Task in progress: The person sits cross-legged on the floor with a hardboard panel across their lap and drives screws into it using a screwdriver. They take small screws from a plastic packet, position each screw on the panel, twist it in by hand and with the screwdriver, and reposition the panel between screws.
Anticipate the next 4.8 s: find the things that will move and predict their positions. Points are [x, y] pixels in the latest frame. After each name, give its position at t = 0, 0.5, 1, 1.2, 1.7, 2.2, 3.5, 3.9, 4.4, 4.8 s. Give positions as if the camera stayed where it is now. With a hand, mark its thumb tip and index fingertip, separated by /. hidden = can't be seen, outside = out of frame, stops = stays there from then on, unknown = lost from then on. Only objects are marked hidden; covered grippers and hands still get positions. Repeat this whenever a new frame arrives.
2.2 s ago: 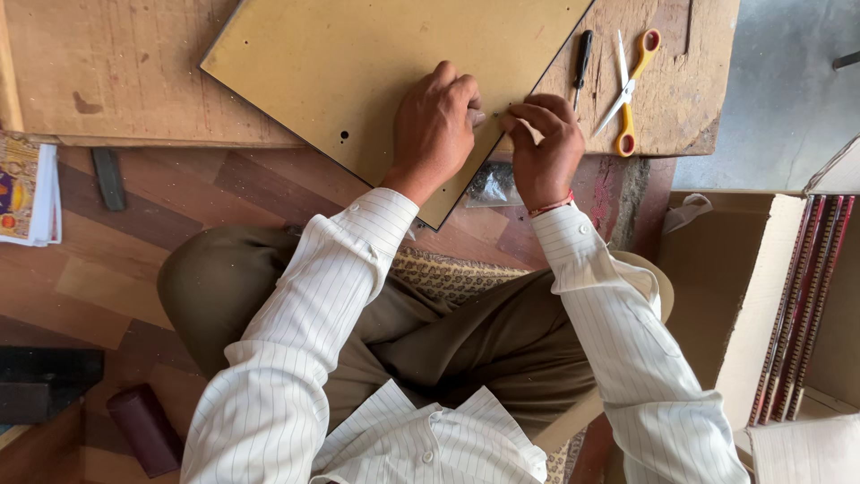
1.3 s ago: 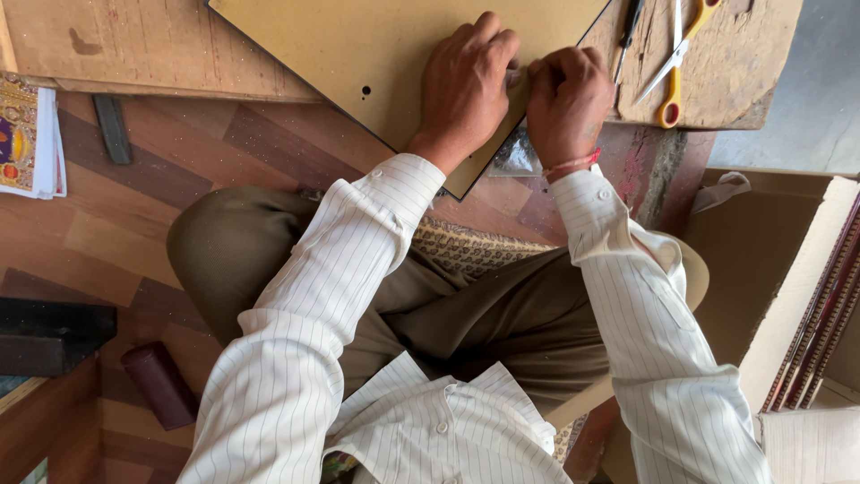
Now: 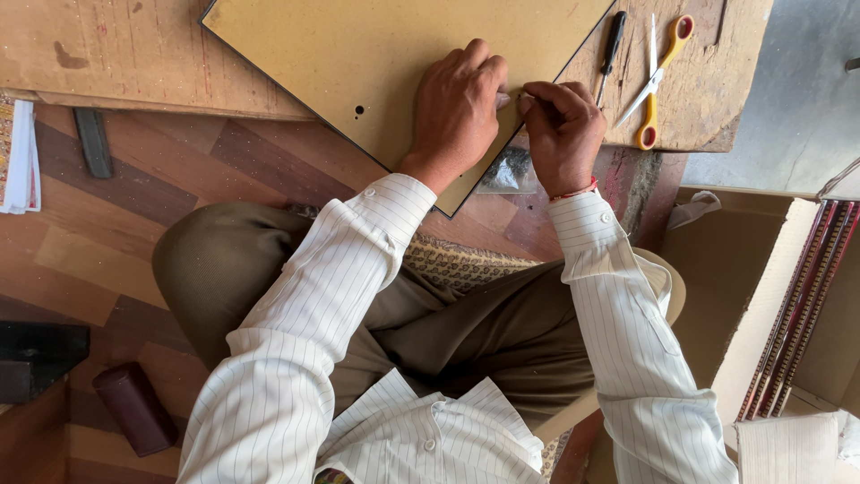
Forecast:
right hand: [526, 101]/[528, 89] [528, 99]/[534, 95] [530, 93]/[533, 86] [530, 95]/[530, 90] [526, 93]/[525, 83] [526, 100]/[529, 92] [526, 97]/[529, 95] [537, 100]/[538, 90] [532, 98]/[538, 94] [618, 34]/[641, 22]

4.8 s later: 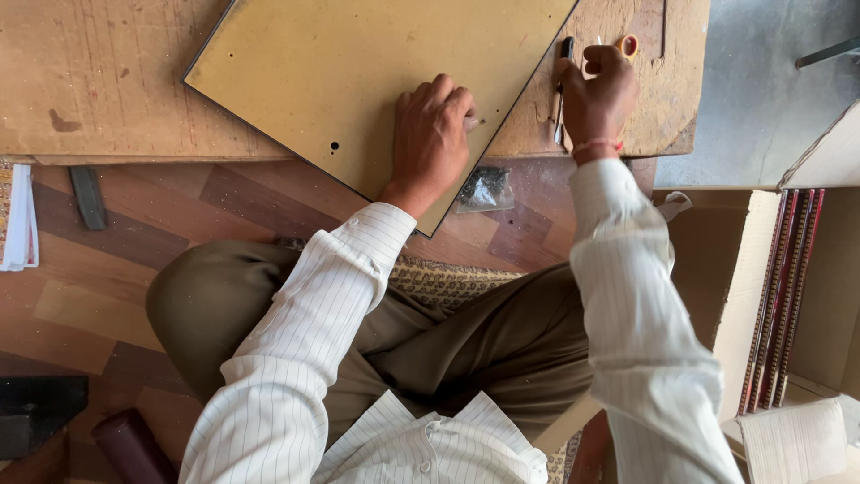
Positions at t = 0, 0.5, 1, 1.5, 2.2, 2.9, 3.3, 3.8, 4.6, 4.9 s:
black-handled screwdriver: [563, 83] [576, 120] [539, 142] [539, 145] [512, 148] [513, 144] [521, 145] [510, 152] [534, 113] [514, 109]
left hand: [468, 117]/[464, 119] [456, 121]/[488, 118] [460, 119]/[490, 117] [462, 119]/[491, 118] [457, 115]/[475, 121] [450, 124]/[472, 124] [452, 122]/[472, 122] [447, 123]/[469, 122] [456, 112]/[469, 108] [450, 114]/[459, 115]
right hand: [564, 58]/[583, 46] [601, 115]/[628, 95] [548, 147]/[565, 144] [547, 147]/[561, 150] [505, 153]/[514, 156] [501, 150]/[503, 139] [520, 129]/[506, 144] [505, 153]/[496, 143] [507, 118]/[516, 117] [483, 115]/[496, 110]

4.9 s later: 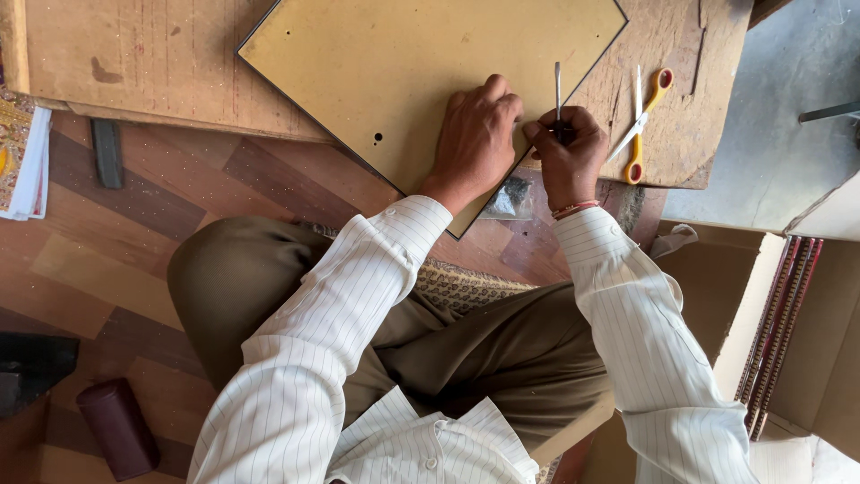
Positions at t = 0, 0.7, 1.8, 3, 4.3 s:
black-handled screwdriver: [559, 124] [578, 163] [559, 144] [564, 145] [552, 149]
right hand: [529, 126]/[542, 122] [561, 167]/[576, 141] [563, 155]/[558, 145] [560, 152]/[561, 142] [556, 145]/[546, 151]

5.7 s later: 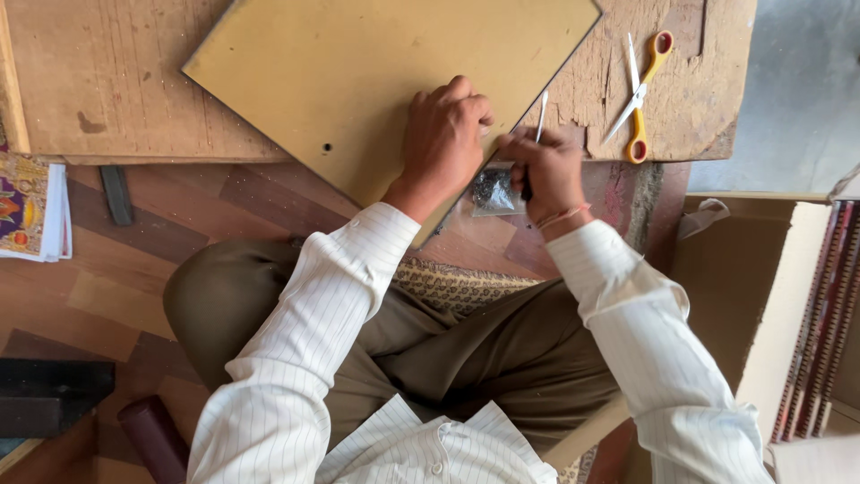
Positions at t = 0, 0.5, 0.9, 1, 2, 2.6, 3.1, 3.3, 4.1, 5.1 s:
black-handled screwdriver: [533, 148] [528, 160] [561, 138] [560, 137] [559, 115] [558, 140] [521, 126] [519, 122] stops
left hand: [471, 123]/[484, 124] [470, 132]/[472, 132] [466, 133]/[469, 127] [466, 133]/[470, 128] [467, 135]/[462, 132] [458, 140]/[460, 133] [495, 142]/[495, 132] [492, 141]/[496, 134] [491, 140]/[492, 133] [491, 136]/[487, 129]
right hand: [508, 137]/[510, 138] [506, 141]/[503, 142] [548, 113]/[541, 109] [544, 113]/[537, 111] [559, 133]/[555, 112] [546, 126]/[621, 79] [504, 124]/[552, 76] [504, 118]/[537, 72] [500, 120]/[533, 75] [519, 112]/[530, 88]

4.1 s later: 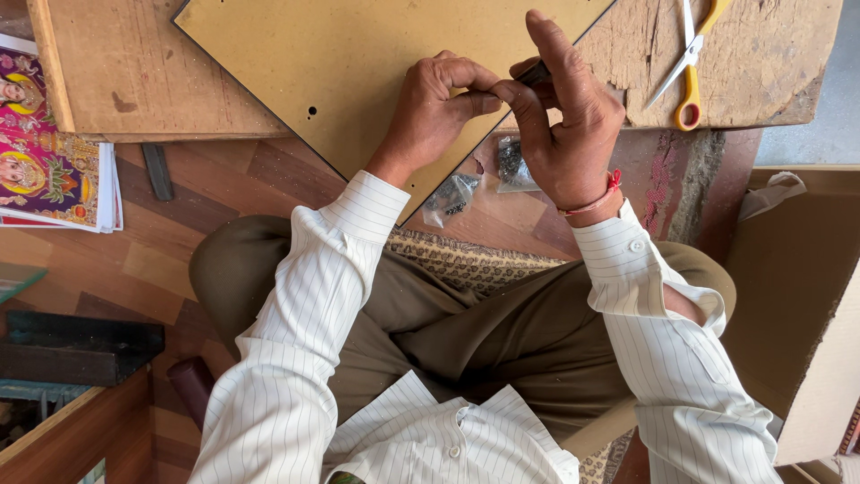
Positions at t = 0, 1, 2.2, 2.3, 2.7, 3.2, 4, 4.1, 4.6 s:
black-handled screwdriver: [525, 78] [524, 77] [522, 84] [529, 80] [519, 83] [531, 82] [520, 90] [522, 87] [516, 95]
right hand: [505, 79]/[537, 22] [527, 69]/[536, 39] [525, 75]/[527, 61] [524, 76]/[532, 61] [522, 90]/[535, 40] [517, 87]/[537, 39] [531, 80]/[525, 56] [522, 76]/[528, 63] [514, 87]/[516, 78]

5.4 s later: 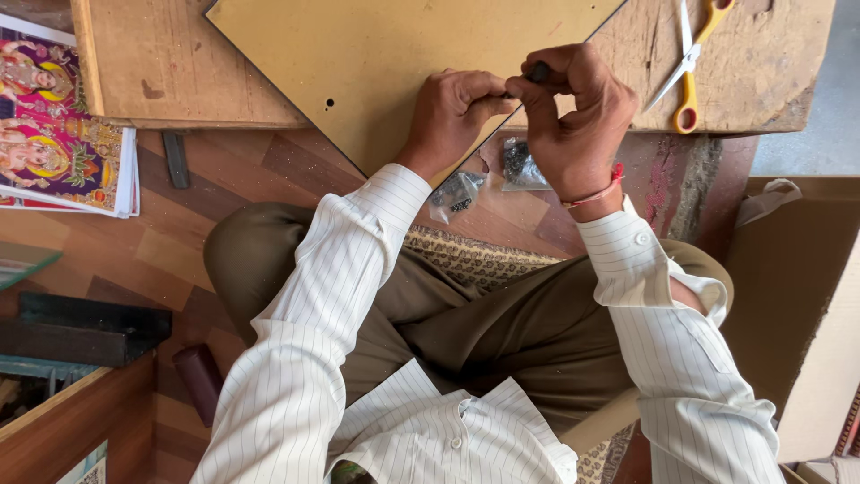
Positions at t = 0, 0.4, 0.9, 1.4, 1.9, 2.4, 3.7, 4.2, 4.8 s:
tan hardboard panel with black edging: [413, 40] [413, 40] [413, 40] [413, 40] [411, 42] [437, 30] [418, 28] [420, 22] [423, 1]
black-handled screwdriver: [531, 78] [518, 76] [525, 79] [610, 61] [539, 118] [509, 182] [446, 204] [438, 169] [436, 167]
left hand: [515, 103]/[509, 95] [511, 102]/[503, 97] [513, 103]/[506, 98] [511, 104]/[511, 72] [303, 105]/[268, 96] [316, 88]/[285, 49] [337, 130]/[328, 116] [350, 129]/[305, 103] [355, 136]/[338, 118]
right hand: [519, 76]/[537, 66] [523, 75]/[520, 61] [521, 78]/[530, 65] [621, 43]/[641, 23] [514, 106]/[523, 109] [483, 159]/[481, 161] [446, 206]/[451, 204] [408, 164]/[402, 152] [410, 172]/[406, 164]

